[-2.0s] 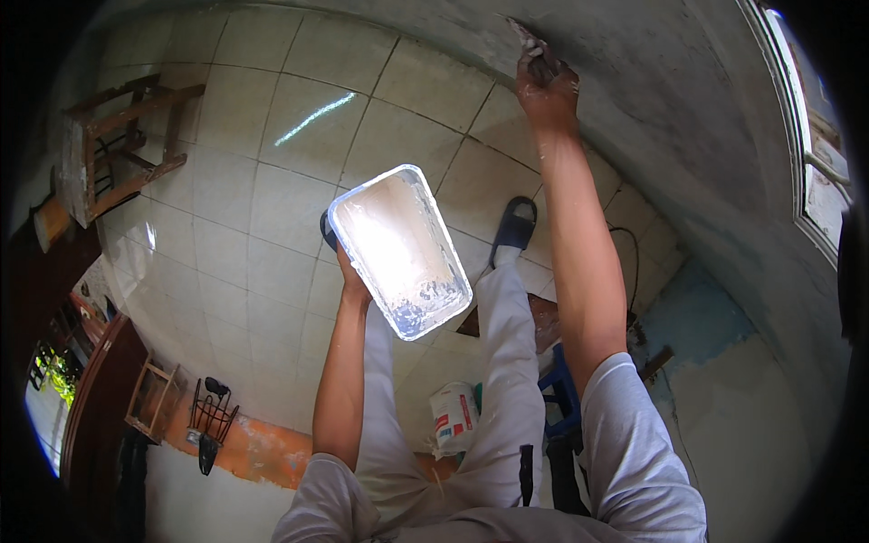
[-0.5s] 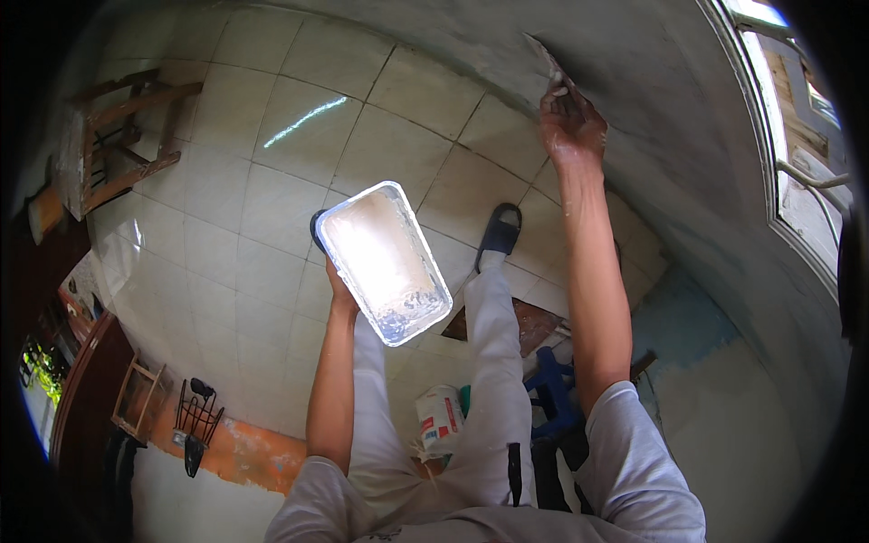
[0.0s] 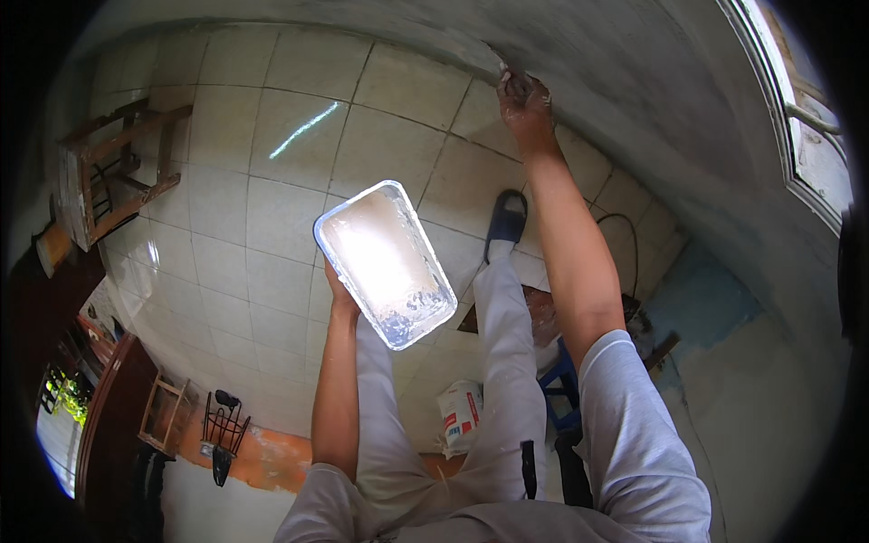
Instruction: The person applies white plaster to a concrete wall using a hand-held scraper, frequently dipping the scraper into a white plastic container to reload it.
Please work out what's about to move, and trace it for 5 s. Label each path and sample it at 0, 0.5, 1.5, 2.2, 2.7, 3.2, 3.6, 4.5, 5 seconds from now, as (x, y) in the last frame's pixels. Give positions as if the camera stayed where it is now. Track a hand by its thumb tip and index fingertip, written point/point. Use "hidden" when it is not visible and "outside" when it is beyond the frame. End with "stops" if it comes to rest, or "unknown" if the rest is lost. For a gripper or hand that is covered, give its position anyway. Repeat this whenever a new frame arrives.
white plastic plaster container: hidden (395, 262) (377, 264) (375, 246) (379, 239) (384, 231) (377, 238) (389, 230) (385, 220)
red plaster scraper: (506, 69) (546, 184) (539, 121) (570, 107) (565, 62) (452, 45) (566, 60) (589, 118) (408, 220)
right hand: (524, 77)/(515, 73) (590, 206)/(577, 190) (549, 120)/(537, 107) (579, 112)/(570, 101) (584, 76)/(575, 66) (473, 46)/(458, 40) (587, 84)/(583, 72) (610, 141)/(600, 129) (436, 263)/(436, 230)

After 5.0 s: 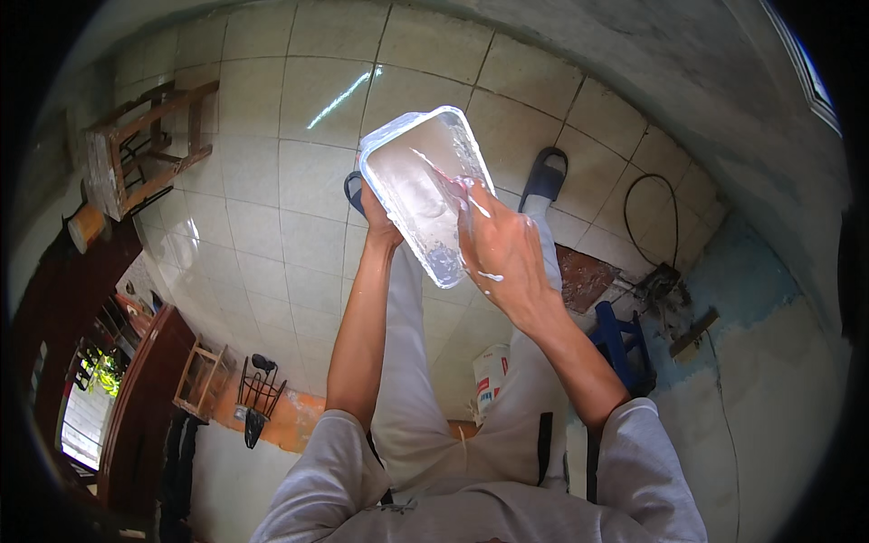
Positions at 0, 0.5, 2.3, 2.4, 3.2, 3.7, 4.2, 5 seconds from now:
white plastic plaster container: (424, 190) (431, 195) (432, 178) (431, 179) (437, 172) (425, 182) (435, 181) (430, 174)
red plaster scraper: (445, 183) (425, 186) (610, 67) (598, 66) (592, 65) (602, 40) (550, 32) (563, 48)
left hand: (364, 166)/(404, 149) (360, 162)/(410, 142) (374, 150)/(416, 138) (374, 150)/(415, 138) (377, 152)/(419, 137) (368, 162)/(407, 147) (384, 157)/(423, 144) (382, 147)/(421, 138)
right hand: (474, 226)/(474, 193) (446, 209)/(444, 180) (629, 81)/(620, 67) (614, 80)/(605, 69) (611, 79)/(603, 67) (625, 58)/(615, 50) (572, 42)/(560, 35) (587, 53)/(577, 46)

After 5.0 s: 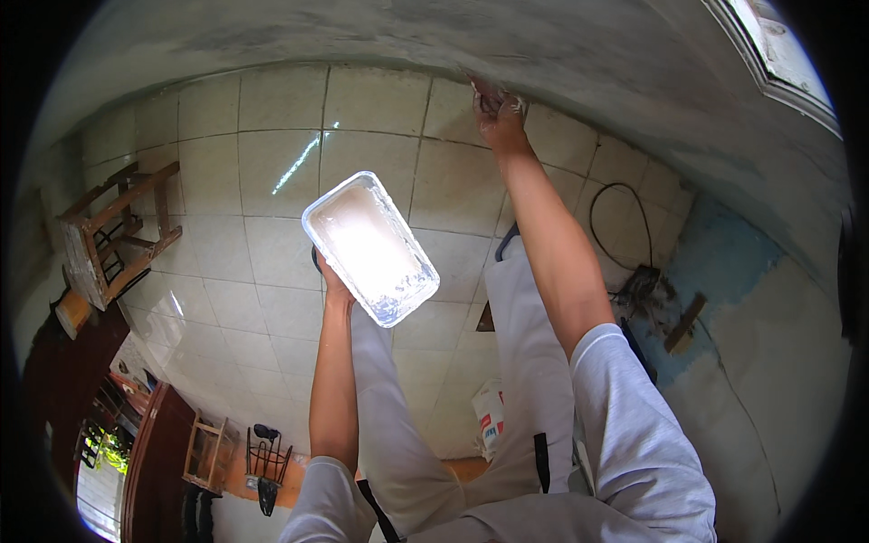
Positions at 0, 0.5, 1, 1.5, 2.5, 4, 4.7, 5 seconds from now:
red plaster scraper: (482, 88) (541, 74) (453, 85) (547, 101) (557, 112) (511, 61) (516, 63) (543, 146)
right hand: (507, 87)/(496, 81) (567, 90)/(559, 79) (473, 82)/(466, 77) (564, 111)/(552, 102) (567, 116)/(560, 107) (536, 72)/(526, 64) (546, 67)/(539, 64) (583, 166)/(574, 149)

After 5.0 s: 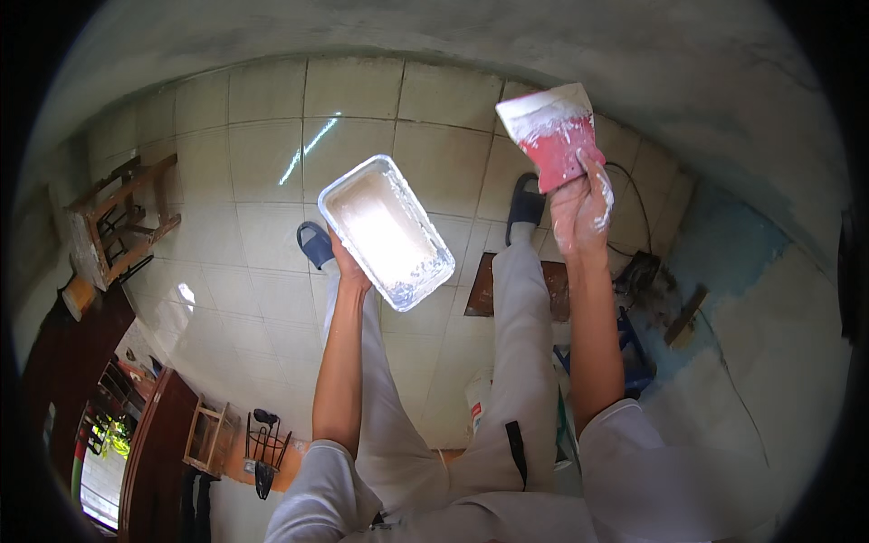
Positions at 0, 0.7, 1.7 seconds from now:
white plastic plaster container: (386, 232) (369, 239) (365, 239)
red plaster scraper: (550, 133) (361, 231) (411, 260)
left hand: (329, 219)/(366, 202) (285, 215)/(339, 190) (292, 219)/(343, 192)
right hand: (591, 154)/(581, 137) (384, 267)/(379, 214) (439, 258)/(447, 232)

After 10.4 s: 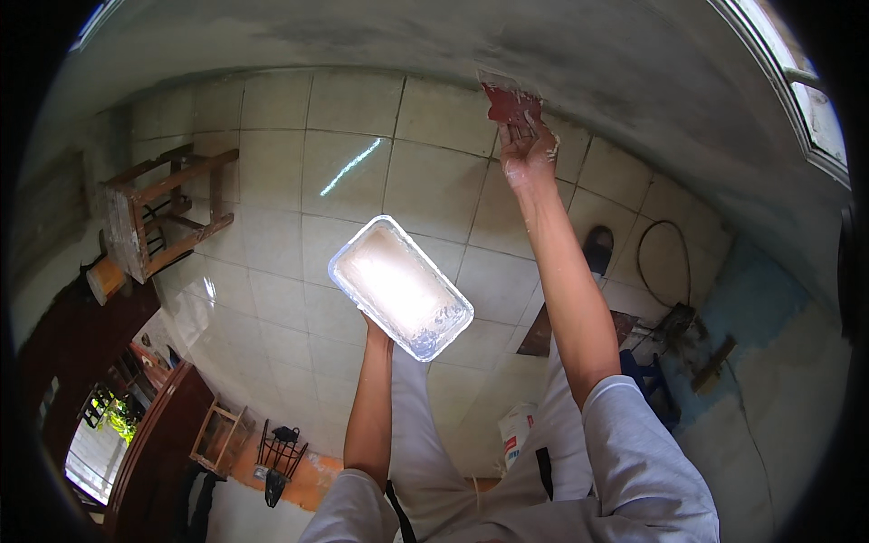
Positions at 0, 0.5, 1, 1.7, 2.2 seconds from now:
white plastic plaster container: hidden hidden (417, 269) (436, 290) (441, 303)
red plaster scraper: (512, 100) (509, 66) (520, 250) (429, 288) (452, 323)
right hand: (531, 113)/(525, 105) (535, 76)/(523, 67) (559, 268)/(557, 249) (455, 312)/(451, 272) (472, 327)/(471, 305)

